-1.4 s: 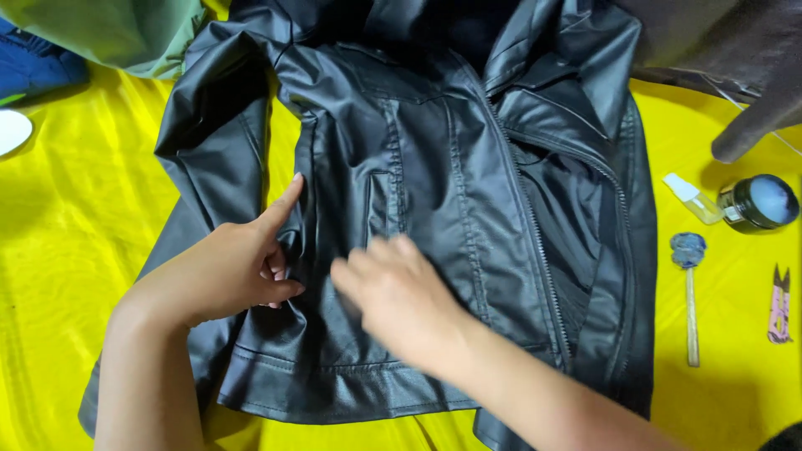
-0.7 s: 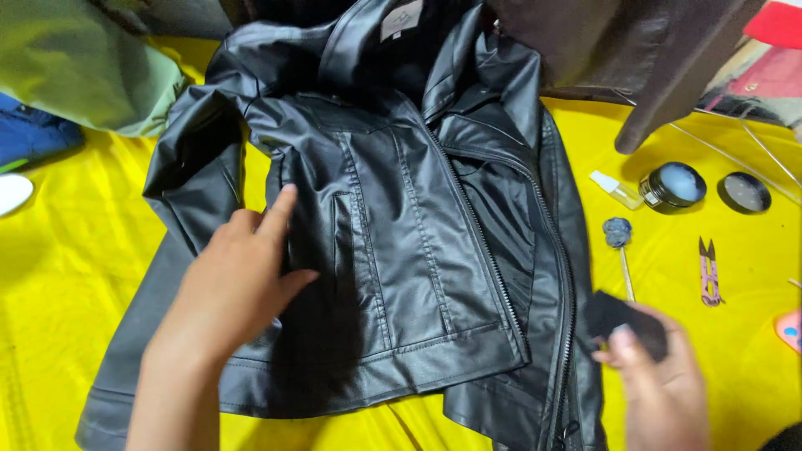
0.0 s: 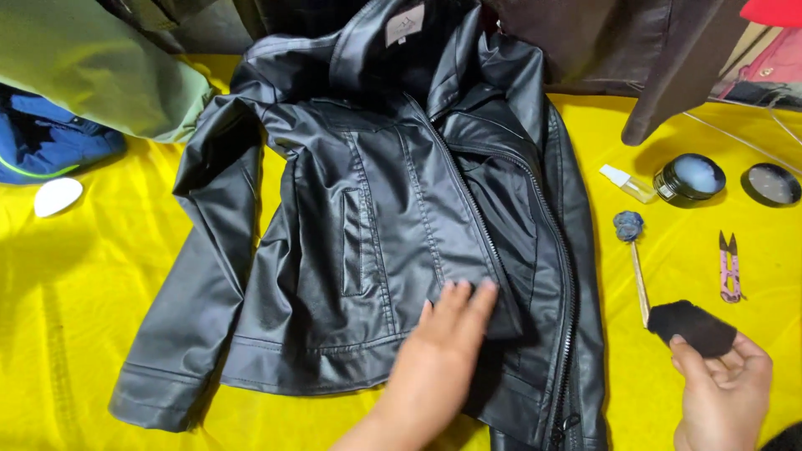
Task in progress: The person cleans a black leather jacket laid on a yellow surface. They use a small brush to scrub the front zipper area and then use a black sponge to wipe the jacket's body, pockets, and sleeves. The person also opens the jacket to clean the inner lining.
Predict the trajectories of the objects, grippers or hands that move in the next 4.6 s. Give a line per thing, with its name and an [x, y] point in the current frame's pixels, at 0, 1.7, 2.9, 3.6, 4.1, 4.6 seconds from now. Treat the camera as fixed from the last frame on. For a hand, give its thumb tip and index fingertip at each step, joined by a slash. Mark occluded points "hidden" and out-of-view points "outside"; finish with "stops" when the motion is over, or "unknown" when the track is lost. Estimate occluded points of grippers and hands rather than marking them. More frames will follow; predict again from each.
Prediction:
black leather jacket: [414, 225] [401, 259] hidden [395, 309] [366, 257] [375, 219]
thin black sponge: [692, 328] [680, 298] [663, 271] [646, 273] stops
left hand: [468, 338]/[490, 292] [212, 412]/[175, 304] unknown
right hand: [679, 338]/[730, 335] [680, 303]/[710, 302] [681, 319]/[696, 269] [459, 171]/[448, 118] [431, 110]/[441, 46] [416, 115]/[416, 66]

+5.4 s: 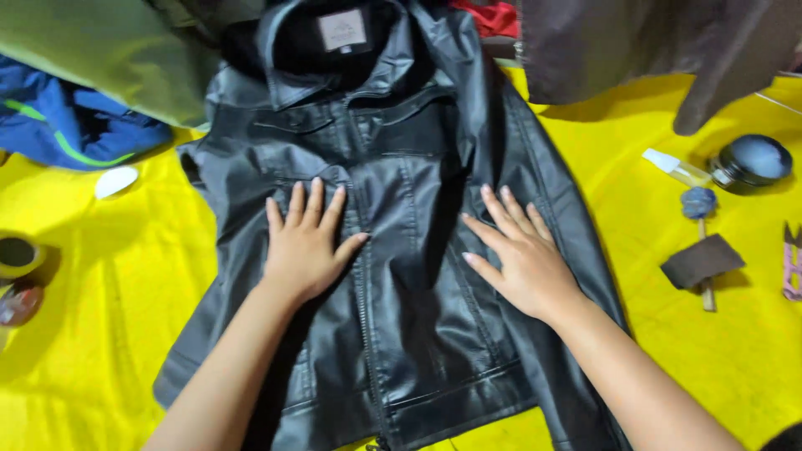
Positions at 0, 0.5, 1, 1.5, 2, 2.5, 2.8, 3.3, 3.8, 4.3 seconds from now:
thin black sponge: [702, 262] [702, 262] [702, 262] [702, 262] [684, 269] [379, 218] [391, 238] [397, 231] [386, 268] [383, 266]
left hand: [363, 235]/[340, 191] [390, 246]/[373, 238] [375, 230]/[369, 243] [378, 227]/[389, 232] [397, 248]/[398, 232] [390, 229]/[396, 230] [391, 230]/[400, 236] [385, 223]/[389, 228] [369, 201]/[387, 219] [371, 214]/[390, 235]
right hand: [468, 259]/[462, 219] [486, 249]/[465, 221] [497, 253]/[468, 224] [532, 230]/[524, 196] [662, 272]/[701, 238] [382, 240]/[388, 198] [393, 241]/[406, 211] [389, 244]/[412, 201] [388, 278]/[383, 251] [393, 263]/[389, 238]

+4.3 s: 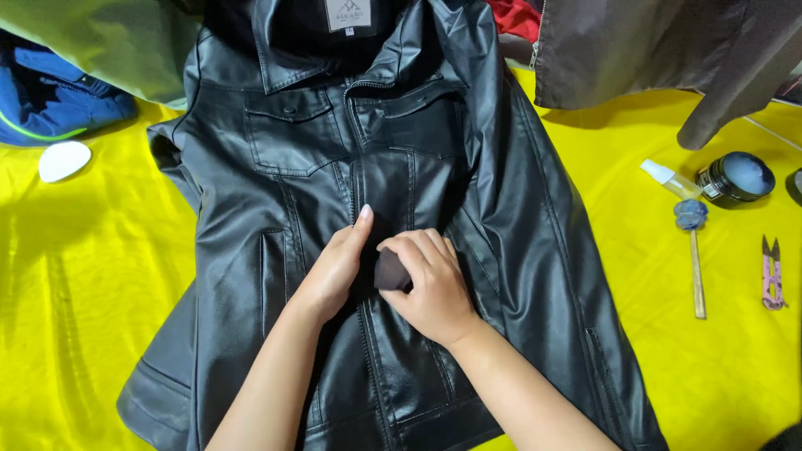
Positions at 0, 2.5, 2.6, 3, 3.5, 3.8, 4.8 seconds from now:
black leather jacket: [373, 225] [370, 213] [375, 216] [367, 224] [369, 221] [372, 223] [364, 210]
thin black sponge: [392, 271] hidden hidden [596, 276] [618, 279] [611, 279] [489, 159]
left hand: [370, 213]/[385, 235] [367, 217]/[376, 242] [353, 234]/[339, 238] [225, 280]/[171, 255] [510, 370]/[483, 335] [554, 363]/[539, 355] [379, 199]/[386, 185]

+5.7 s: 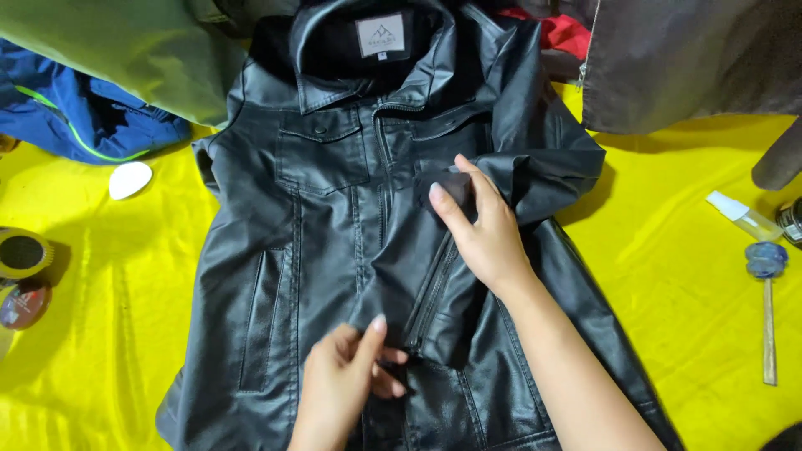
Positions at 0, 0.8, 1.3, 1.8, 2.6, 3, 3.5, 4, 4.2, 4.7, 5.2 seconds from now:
thin black sponge: [444, 189] [423, 173] [450, 147] [422, 196] [392, 222] [380, 234] [379, 230] [382, 229] [394, 217] [404, 217] [386, 231]
left hand: [379, 324]/[379, 350] [362, 291]/[365, 308] [340, 229]/[369, 229] [327, 221]/[371, 224] [325, 224]/[370, 226] [324, 223]/[369, 225] [342, 233]/[365, 235] [329, 225]/[368, 229] stops
right hand: [437, 193]/[455, 158] [422, 174]/[419, 165] [437, 144]/[437, 145] [407, 196]/[427, 173] [381, 243]/[397, 208] [378, 251]/[388, 213] [379, 244]/[392, 211] [378, 242]/[395, 210] [381, 241]/[399, 206] [390, 250]/[401, 213] [388, 251]/[391, 215]

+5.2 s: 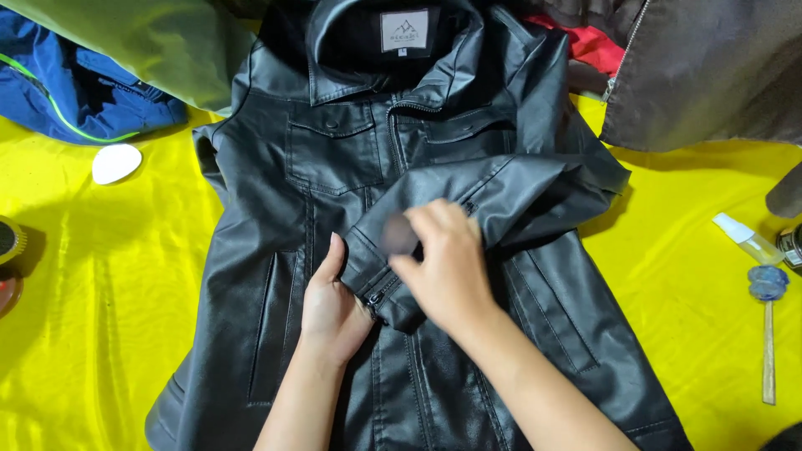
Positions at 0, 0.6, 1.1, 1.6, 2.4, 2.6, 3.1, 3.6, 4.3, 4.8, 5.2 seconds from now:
thin black sponge: [400, 236] [367, 224] [411, 249] [389, 254] [405, 244] [393, 258] [386, 253] [381, 272] [410, 230] [418, 224] [453, 205]
left hand: [338, 227]/[385, 234] [337, 227]/[383, 235] [318, 226]/[387, 228] [313, 226]/[386, 226] [315, 223]/[388, 222] [308, 223]/[384, 218] [298, 228]/[383, 220] [293, 228]/[380, 224] [296, 230]/[385, 228] [315, 227]/[396, 226] [347, 231]/[398, 234]
right hand: [400, 256]/[405, 220] [377, 246]/[381, 209] [403, 272]/[405, 241] [396, 273]/[384, 239] [398, 280]/[391, 243] [391, 286]/[383, 246] [394, 264]/[397, 228] [376, 294]/[373, 257] [393, 269]/[395, 240] [400, 262]/[409, 225] [448, 231]/[455, 197]

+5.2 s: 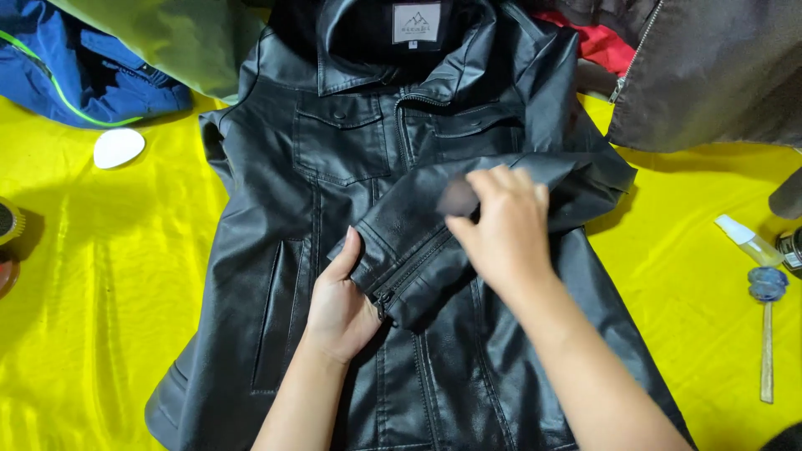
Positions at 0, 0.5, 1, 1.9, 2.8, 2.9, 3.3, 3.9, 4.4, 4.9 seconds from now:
thin black sponge: [457, 198] [468, 196] [449, 205] [465, 194] [401, 215] [358, 246] [504, 173] [424, 282] [423, 275] [397, 309]
left hand: [352, 222]/[402, 226] [355, 221]/[403, 229] [350, 218]/[403, 228] [348, 217]/[404, 228] [337, 217]/[401, 224] [335, 218]/[394, 221] [340, 218]/[404, 227] [331, 220]/[404, 226] [324, 225]/[395, 221] [312, 223]/[387, 217]
right hand: [452, 224]/[460, 190] [458, 230]/[468, 193] [465, 219]/[467, 184] [468, 218]/[453, 188] [406, 233]/[414, 198] [374, 257]/[371, 222] [492, 206]/[500, 171] [434, 286]/[444, 247] [400, 307]/[415, 267] [399, 335]/[394, 290]

